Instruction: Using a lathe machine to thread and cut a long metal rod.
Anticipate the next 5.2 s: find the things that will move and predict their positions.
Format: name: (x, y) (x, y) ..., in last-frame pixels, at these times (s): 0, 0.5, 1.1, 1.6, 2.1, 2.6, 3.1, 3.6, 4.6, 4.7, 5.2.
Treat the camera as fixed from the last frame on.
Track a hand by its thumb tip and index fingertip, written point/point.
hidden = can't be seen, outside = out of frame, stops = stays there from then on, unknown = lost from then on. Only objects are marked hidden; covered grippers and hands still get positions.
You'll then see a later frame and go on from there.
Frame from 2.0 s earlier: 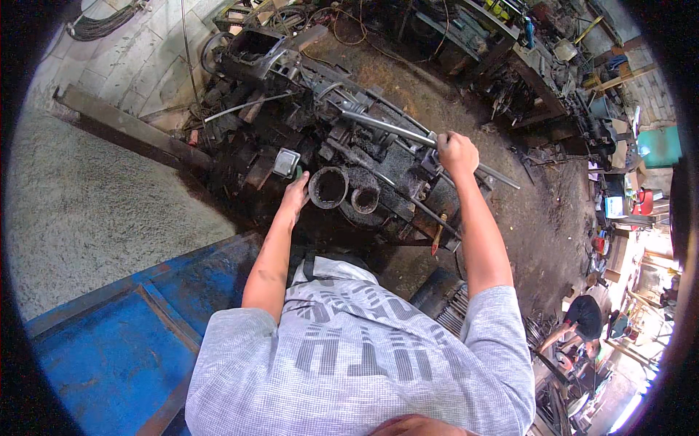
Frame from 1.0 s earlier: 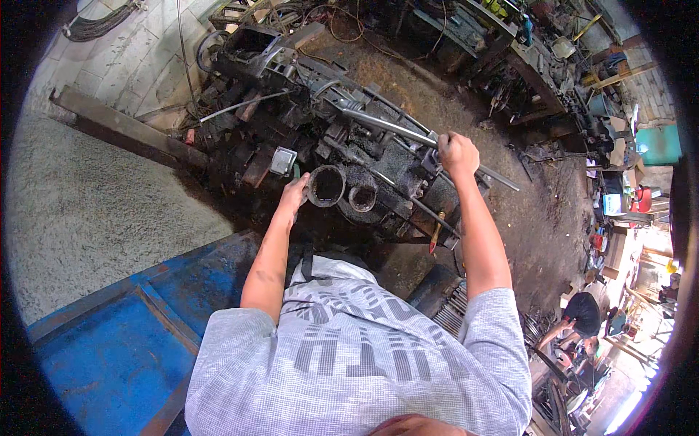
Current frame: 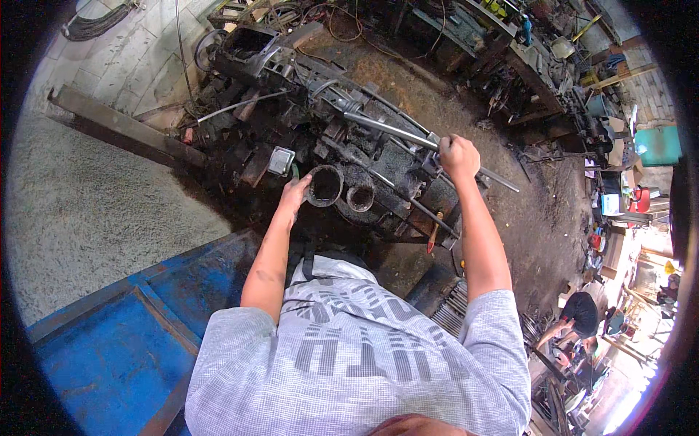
thick shiny steel vise handle bar: (430, 144) (431, 145) (433, 146) (433, 146) (435, 148) stops
green lever handle: (295, 171) (295, 171) (295, 171) (295, 171) (295, 171) (295, 171) (295, 171) (295, 171) (293, 174) (294, 177) (288, 184)
left hand: (308, 175)/(310, 177) (312, 174)/(313, 176) (311, 174)/(312, 175) (311, 174)/(310, 174) (312, 174)/(308, 175) (309, 175)/(313, 177) (310, 174)/(313, 175) (309, 175)/(313, 175) (312, 186)/(298, 188) (314, 193)/(302, 196) (293, 210)/(281, 196)
right hand: (444, 137)/(449, 143) (446, 139)/(451, 146) (446, 139)/(448, 144) (446, 139)/(450, 147) (448, 140)/(453, 148) (450, 142)/(453, 147) (450, 141)/(453, 147) (451, 143)/(454, 148) stops

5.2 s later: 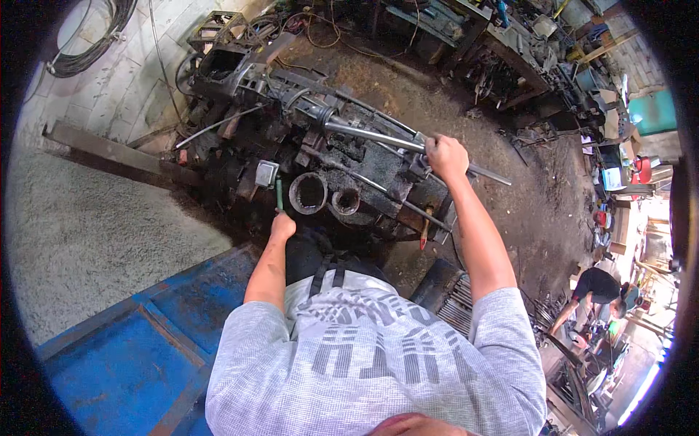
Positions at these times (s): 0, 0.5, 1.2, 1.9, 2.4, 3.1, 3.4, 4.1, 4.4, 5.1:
thick shiny steel vise handle bar: (417, 147) (415, 152) (465, 180) (465, 180) (465, 182) (463, 180) (470, 183) (468, 169) (463, 177) (465, 178)
thin steel workpiece rod: (396, 153) (396, 153) (396, 153) (396, 153) (396, 153) (396, 153) (396, 153) (420, 187) (414, 188) (469, 236)
dark metal sliding vise carriage: (416, 170) (415, 173) (446, 193) (449, 192) stops
left hand: (286, 221)/(273, 208) (350, 201)/(347, 193) (401, 165)/(396, 158) (415, 169)/(398, 163) (410, 170)/(401, 165) (417, 201)/(405, 201) (449, 233)/(432, 241) (494, 145)/(492, 155) (409, 139)/(363, 126) (432, 224)/(424, 211)
right hand: (432, 139)/(432, 140) (430, 142)/(434, 146) (484, 185)/(484, 190) (490, 185)/(493, 190) (489, 185)/(493, 190) (484, 163)/(489, 162) (473, 137)/(475, 135) (464, 205)/(460, 200) (464, 214)/(461, 208) (498, 269)/(496, 273)

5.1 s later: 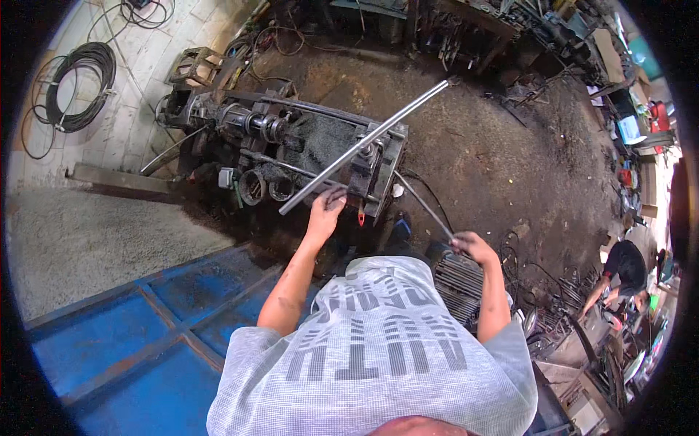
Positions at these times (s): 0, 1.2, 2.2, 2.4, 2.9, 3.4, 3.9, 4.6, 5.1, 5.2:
thin steel workpiece rod: (428, 208) (185, 228) (288, 193) (328, 201) (422, 183) (422, 174) (422, 172) (420, 176) (384, 166) (387, 165)
left hand: (341, 197)/(337, 185) (198, 211)/(196, 202) (303, 192)/(284, 157) (327, 204)/(306, 157) (335, 178)/(327, 155) (325, 174)/(319, 161) (324, 174)/(315, 164) (323, 173)/(316, 163) (343, 213)/(341, 195) (333, 196)/(327, 184)
right hand: (452, 242)/(452, 247) (290, 223)/(288, 206) (307, 194)/(313, 177) (339, 195)/(340, 189) (430, 180)/(426, 182) (430, 176)/(427, 177) (431, 173)/(427, 174) (426, 179)/(422, 176) (393, 170)/(388, 170) (396, 169)/(390, 169)

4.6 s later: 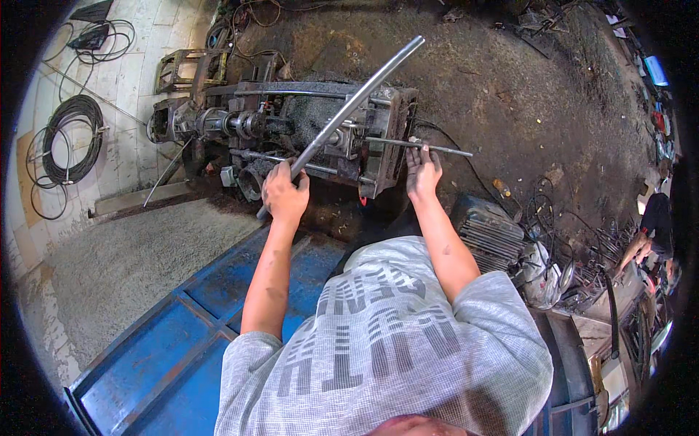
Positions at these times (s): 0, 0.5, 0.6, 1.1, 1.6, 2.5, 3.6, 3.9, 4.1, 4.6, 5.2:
thick shiny steel vise handle bar: (336, 122) (338, 134) (338, 134) (338, 134) (345, 148) (357, 134) (315, 153) (312, 144) (307, 136) (305, 136) (299, 140)
thin steel workpiece rod: (419, 145) (378, 138) (382, 136) (372, 133) (365, 133) (365, 129) (347, 135) stops
left hand: (301, 170)/(291, 162) (336, 202)/(330, 185) (326, 183)/(317, 172) (325, 128)/(331, 127) (325, 127)/(330, 126) (321, 119)/(327, 116) (311, 202)/(303, 193) (304, 197)/(301, 195) (294, 194)/(288, 188) (289, 186)/(283, 180) (281, 177)/(275, 174)
right hand: (428, 146)/(425, 142) (390, 139)/(385, 139) (393, 137)/(387, 138) (399, 145)/(393, 142) (405, 111)/(389, 90) (409, 300)/(411, 290) (342, 80)/(355, 65) (349, 53)/(368, 47) (349, 53)/(367, 47) (368, 50)/(395, 44) (375, 58)/(399, 52)

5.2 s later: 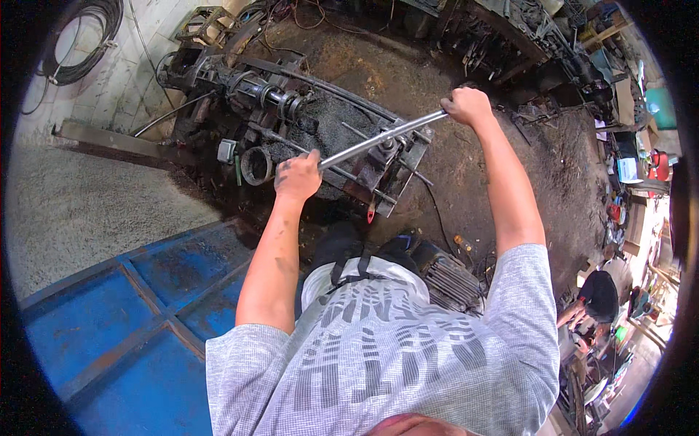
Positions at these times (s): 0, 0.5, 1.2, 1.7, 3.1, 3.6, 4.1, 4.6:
thick shiny steel vise handle bar: (384, 136) (387, 136) (383, 136) (380, 139) (353, 140) stops
long thin grey metal rod: (173, 111) (173, 111) (173, 111) (173, 111) (171, 120) (168, 121) (169, 91) (174, 92)
left hand: (317, 167)/(312, 162) (309, 146)/(312, 141) (319, 137)/(324, 132) (316, 156)/(314, 146) (173, 122)/(173, 116) (165, 120)/(167, 113) (167, 69)/(168, 66) (183, 55)/(184, 51)
right hand: (444, 102)/(458, 106) (446, 119)/(464, 126) (438, 126)/(456, 136) (428, 127)/(438, 126) (193, 103)/(189, 109) (191, 98)/(186, 99) (182, 86)/(179, 89) (176, 97)/(188, 93)

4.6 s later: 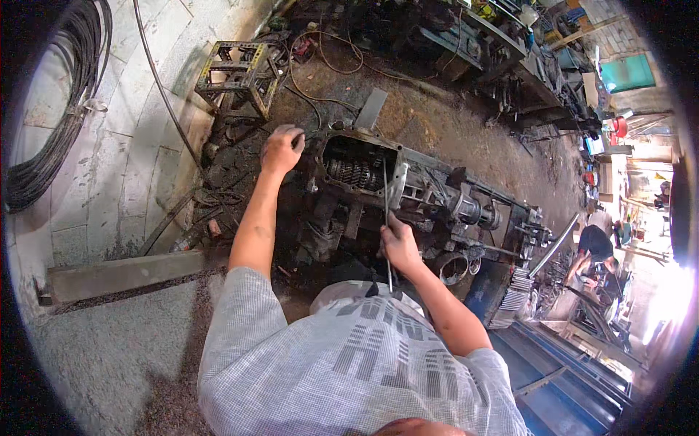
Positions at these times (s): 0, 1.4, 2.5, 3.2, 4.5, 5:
green lever handle: (426, 275) (426, 275) (426, 275) (426, 275) (426, 275) (412, 270)
long thin grey metal rod: (387, 223) hidden (453, 257) (456, 277) (440, 264) (440, 264)
left hand: (302, 137)/(300, 130) (303, 130)/(301, 125) (303, 158)/(298, 156) (441, 243)/(445, 234) (405, 272)/(404, 270) (402, 269)/(401, 272)
right hand: (382, 228)/(380, 215) (375, 180)/(376, 180) (450, 265)/(446, 267) (446, 263)/(439, 267) (528, 247)/(529, 241) (542, 235)/(544, 229)

